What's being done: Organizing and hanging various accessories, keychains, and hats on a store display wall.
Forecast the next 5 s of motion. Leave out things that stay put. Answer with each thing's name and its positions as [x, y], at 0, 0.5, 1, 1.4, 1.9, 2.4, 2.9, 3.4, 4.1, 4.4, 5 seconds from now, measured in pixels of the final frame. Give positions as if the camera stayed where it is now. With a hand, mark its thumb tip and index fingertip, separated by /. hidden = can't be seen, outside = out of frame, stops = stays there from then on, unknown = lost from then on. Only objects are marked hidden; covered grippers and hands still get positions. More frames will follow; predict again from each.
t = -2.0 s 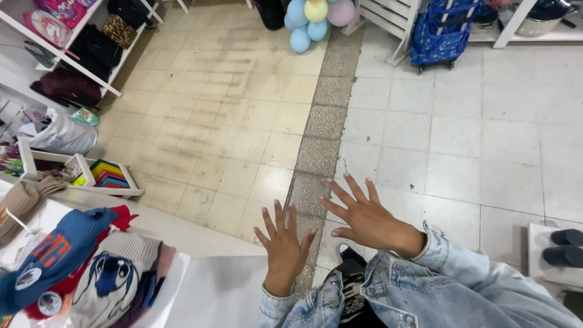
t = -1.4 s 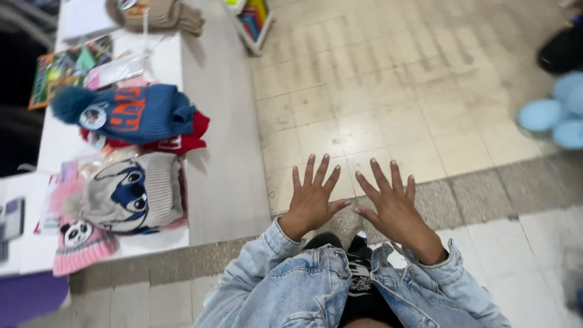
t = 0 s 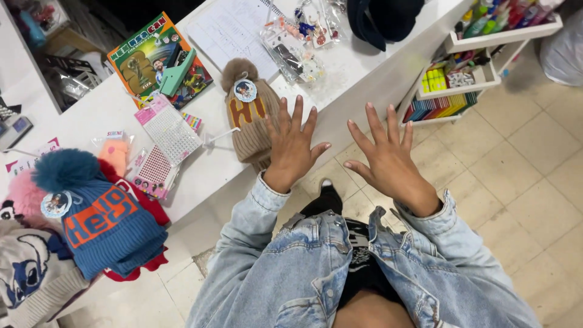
white hook with bagged gold keychains: hidden outside outside outside outside [319, 34] [308, 53] [319, 71] [372, 151] [299, 271] outside
white hook with bagged blue and red charm keychains: [316, 23] [316, 23] [316, 23] [316, 23] [316, 23] [312, 25] outside [344, 15] [356, 122] [287, 222] outside
silver keychains with blue tassels: [306, 27] [306, 27] [306, 27] [306, 27] [306, 27] [305, 25] outside hidden hidden hidden hidden
left hand: [328, 144]/[314, 110] [335, 68]/[318, 41] [340, 59]/[314, 39] [346, 45]/[322, 16] outside [284, 18]/[303, 24] [273, 40]/[315, 35] [295, 62]/[330, 55] [337, 156]/[349, 112] [267, 289]/[261, 237] outside
right hand: [346, 163]/[350, 125] [341, 57]/[346, 30] outside outside [354, 4]/[357, 4] outside outside outside [391, 113]/[376, 121] [303, 258]/[271, 249] outside

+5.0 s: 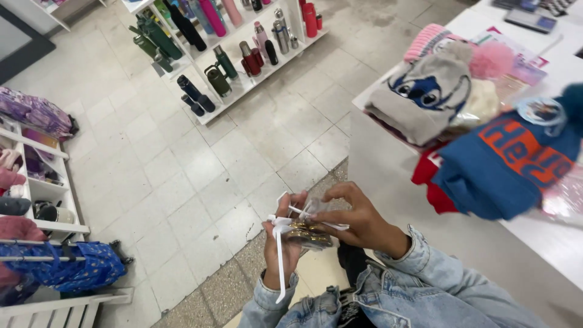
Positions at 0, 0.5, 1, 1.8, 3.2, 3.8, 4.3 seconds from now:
white hook with bagged gold keychains: [299, 238] [233, 81] outside outside outside outside outside
white hook with bagged blue and red charm keychains: [316, 211] [234, 46] outside outside outside stops
silver keychains with blue tassels: hidden [236, 54] outside outside outside stops
left hand: [264, 223]/[289, 194] [210, 75]/[235, 59] outside outside outside outside outside
right hand: [320, 227]/[313, 218] [237, 47]/[237, 36] outside outside outside unknown

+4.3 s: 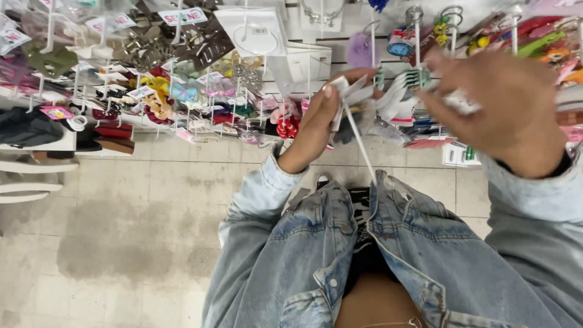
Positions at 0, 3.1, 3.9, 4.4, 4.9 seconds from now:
white hook with bagged gold keychains: [353, 116] hidden hidden outside outside
left hand: [334, 87]/[370, 69] [491, 137]/[500, 120] [417, 1]/outside [426, 93]/[444, 37] [553, 226]/outside

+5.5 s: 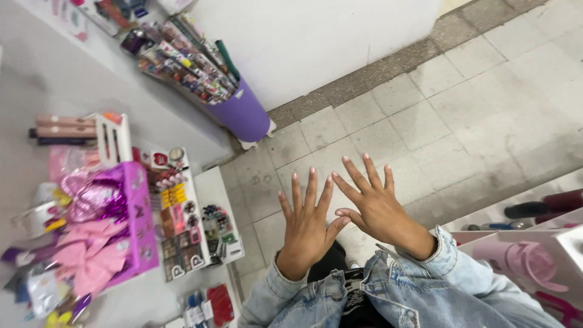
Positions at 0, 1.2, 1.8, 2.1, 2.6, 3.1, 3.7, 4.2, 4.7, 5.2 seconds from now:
left hand: [350, 220]/[330, 180] outside outside outside outside outside outside outside outside outside
right hand: [338, 213]/[334, 177] outside outside outside outside outside outside outside outside outside

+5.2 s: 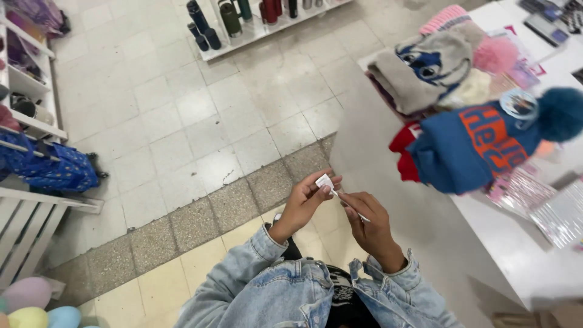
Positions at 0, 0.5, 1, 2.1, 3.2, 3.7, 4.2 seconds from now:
plain white display hook: [339, 194] [256, 63] outside outside outside outside outside
left hand: [328, 185]/[330, 167] [219, 24]/[235, 15] outside outside outside outside outside
right hand: [346, 206]/[337, 193] [249, 61]/[250, 56] outside outside outside outside outside

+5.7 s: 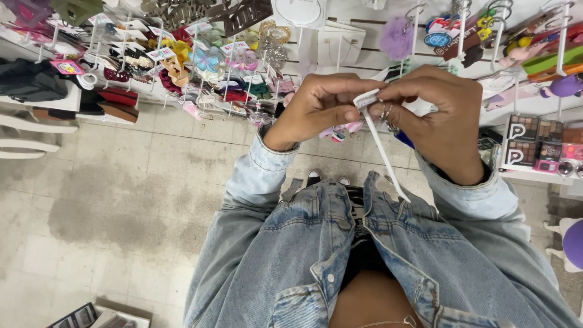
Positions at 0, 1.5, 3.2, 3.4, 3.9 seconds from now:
plain white display hook: [380, 146] [369, 91] [423, 109] [479, 99] hidden
silver keychains with blue tassels: [394, 125] [409, 116] [393, 112] [415, 85] hidden
left hand: [361, 118]/[378, 87] [333, 80]/[335, 57] [392, 83]/[410, 55] [395, 77]/[415, 53] [378, 102]/[385, 105]
right hand: [372, 110]/[382, 95] [424, 105]/[434, 101] [417, 119]/[446, 112] [476, 103]/[537, 112] unknown

